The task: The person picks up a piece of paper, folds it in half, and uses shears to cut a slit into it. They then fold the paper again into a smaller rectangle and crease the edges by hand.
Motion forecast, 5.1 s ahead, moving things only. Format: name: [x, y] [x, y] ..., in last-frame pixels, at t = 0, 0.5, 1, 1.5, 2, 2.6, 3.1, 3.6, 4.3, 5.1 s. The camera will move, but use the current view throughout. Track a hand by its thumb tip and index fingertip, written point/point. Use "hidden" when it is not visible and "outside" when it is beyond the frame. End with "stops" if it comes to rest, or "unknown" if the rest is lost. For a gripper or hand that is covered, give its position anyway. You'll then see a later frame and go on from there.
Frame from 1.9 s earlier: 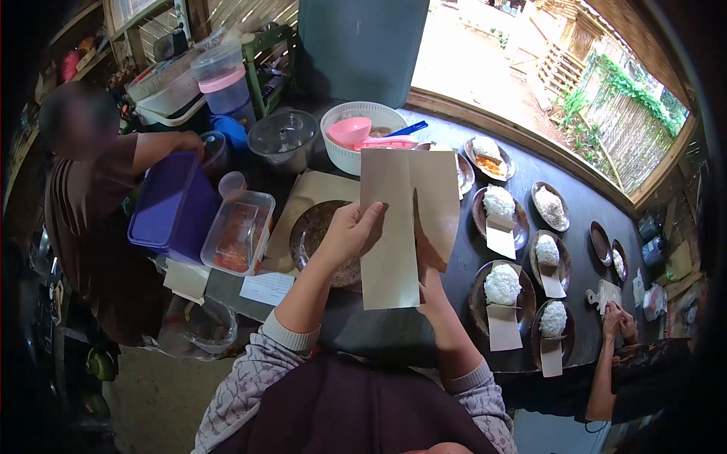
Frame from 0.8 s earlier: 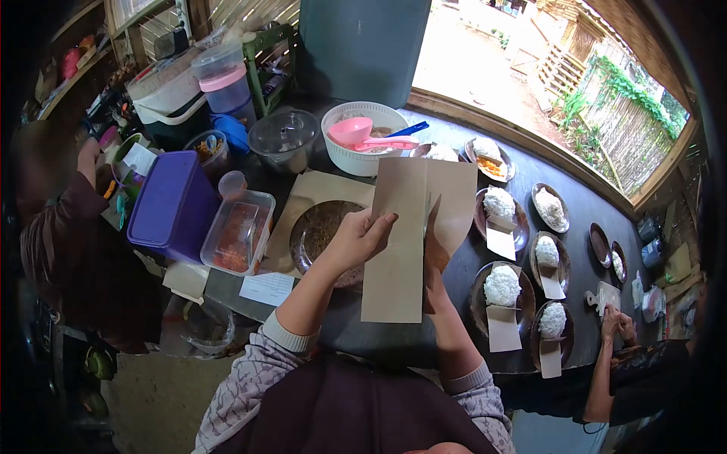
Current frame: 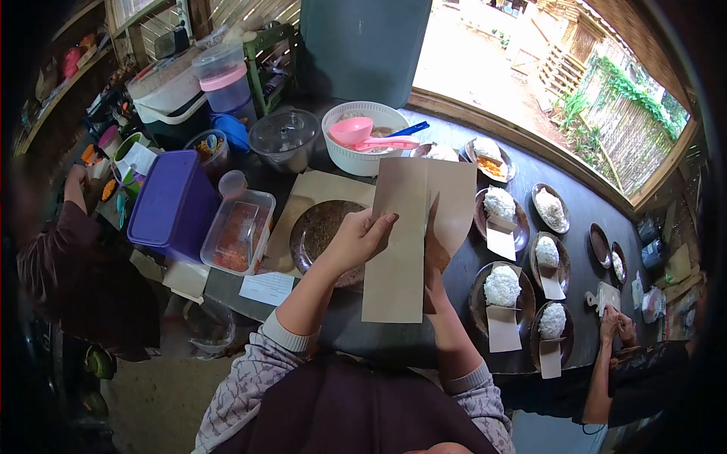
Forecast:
brown wrapping paper: [407, 233] [407, 233] [406, 231] [406, 231] [396, 234] [399, 246] stops
left hand: [393, 215]/[393, 225] [391, 214]/[393, 222] [391, 214]/[393, 219] [392, 213]/[391, 223] [378, 202]/[382, 210] [391, 214]/[385, 229] stops

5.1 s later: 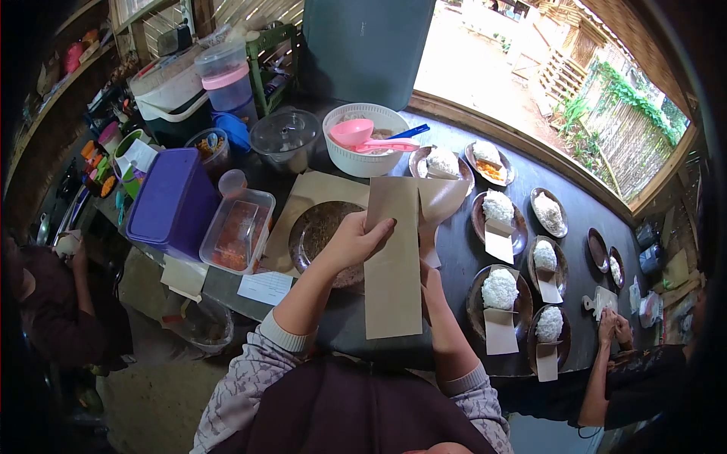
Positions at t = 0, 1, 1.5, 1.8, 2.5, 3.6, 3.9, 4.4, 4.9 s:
brown wrapping paper: [398, 252] [386, 258] [387, 265] stops
left hand: [392, 219]/[389, 232] [375, 207]/[379, 207] [381, 215]/[382, 212] [387, 222]/[388, 222] [388, 223]/[387, 227] stops

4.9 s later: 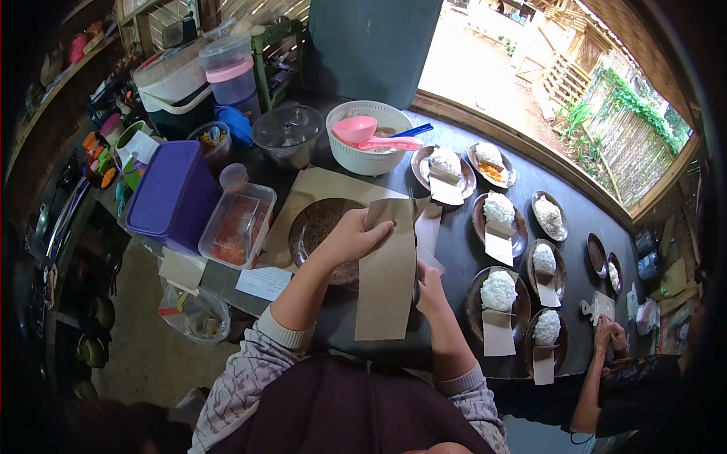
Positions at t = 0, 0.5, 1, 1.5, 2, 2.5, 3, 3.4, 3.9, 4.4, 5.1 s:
brown wrapping paper: [387, 268] [388, 274] [392, 278] [392, 277] [392, 277] [391, 279] [392, 281] [392, 279] [390, 278] [367, 248] [367, 219]
black-handled scissors: [416, 252] [420, 238] [422, 232] [425, 229] [424, 229] [423, 233] [423, 236] [421, 238] [420, 238] [428, 236] [419, 236]
left hand: [391, 222]/[386, 228] [395, 232]/[391, 239] [397, 235]/[398, 240] [399, 236]/[403, 239] [399, 236]/[402, 239] [398, 234]/[399, 240] [398, 235]/[399, 239] [398, 233]/[394, 241] [395, 231]/[395, 236] [365, 204]/[366, 210] [350, 179]/[352, 191]
right hand: [400, 269]/[398, 260] [401, 270]/[397, 254] [403, 271]/[397, 253] [403, 273]/[397, 255] [403, 271]/[398, 250] [401, 268]/[399, 250] [400, 269]/[399, 251] [403, 269]/[400, 254] [403, 264]/[401, 259] [423, 256]/[432, 256] [409, 263]/[412, 252]

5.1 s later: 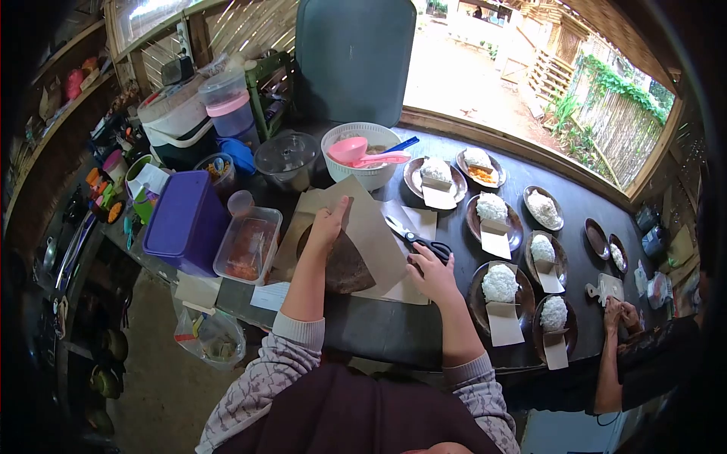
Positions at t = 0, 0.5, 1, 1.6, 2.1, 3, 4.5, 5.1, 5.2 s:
brown wrapping paper: [366, 229] [400, 249] [430, 241] [417, 240] [402, 244] [398, 263] [413, 242] stops
black-handled scissors: [416, 241] [445, 241] stops
left hand: [347, 194]/[350, 206] [395, 232]/[396, 241] [398, 254]/[396, 256] [410, 241]/[406, 254] [397, 239]/[399, 220] [398, 257]/[409, 244] [400, 234]/[392, 256] stops
right hand: [410, 266]/[412, 256] [402, 270]/[399, 264] [429, 244]/[424, 245] [428, 244]/[423, 249] [412, 254]/[415, 221] [411, 270]/[415, 240] [423, 251]/[420, 245] stops

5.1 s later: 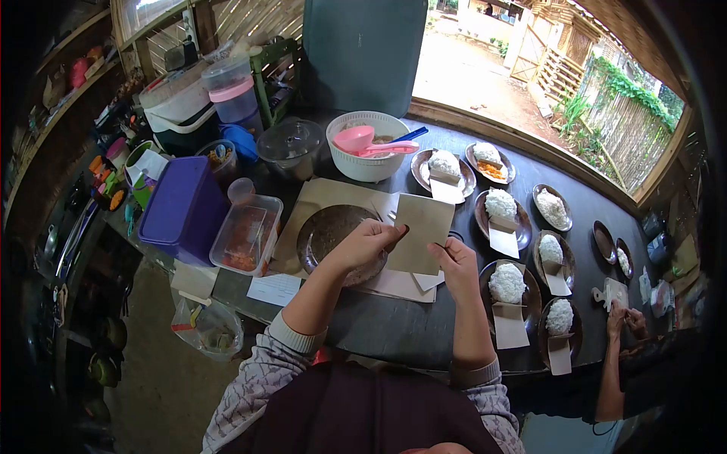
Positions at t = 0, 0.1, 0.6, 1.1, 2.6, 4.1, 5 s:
brown wrapping paper: [420, 234] [422, 234] [428, 230] [428, 231] [452, 227] [448, 261] [436, 265]
left hand: [404, 225]/[393, 249] [405, 225]/[395, 249] [414, 239]/[409, 255] [412, 241]/[409, 255] [434, 248]/[434, 257] [423, 272]/[415, 280] [415, 269]/[410, 280]
right hand: [431, 244]/[429, 242] [432, 243]/[428, 242] [437, 240]/[434, 239] [438, 240]/[435, 241] [440, 240]/[438, 238] [475, 231]/[472, 245] [466, 230]/[463, 240]

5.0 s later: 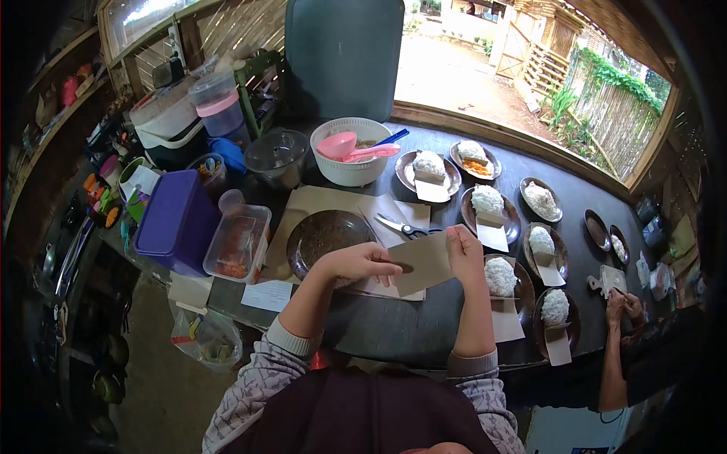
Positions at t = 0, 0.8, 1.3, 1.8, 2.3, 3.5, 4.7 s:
brown wrapping paper: [421, 262] [389, 288] [389, 307] [380, 289] [386, 282] [393, 279] [394, 279]
left hand: [400, 267]/[396, 278] [401, 255]/[387, 270] [405, 257]/[385, 269] [390, 240]/[371, 252] [397, 250]/[392, 253] [396, 253]/[391, 252] [395, 251]/[383, 252]
right hand: [450, 227]/[448, 236] [409, 254]/[412, 256] [402, 267]/[409, 273] [414, 257]/[424, 263] [401, 258]/[402, 256] [417, 256]/[423, 260] [410, 256]/[420, 259]

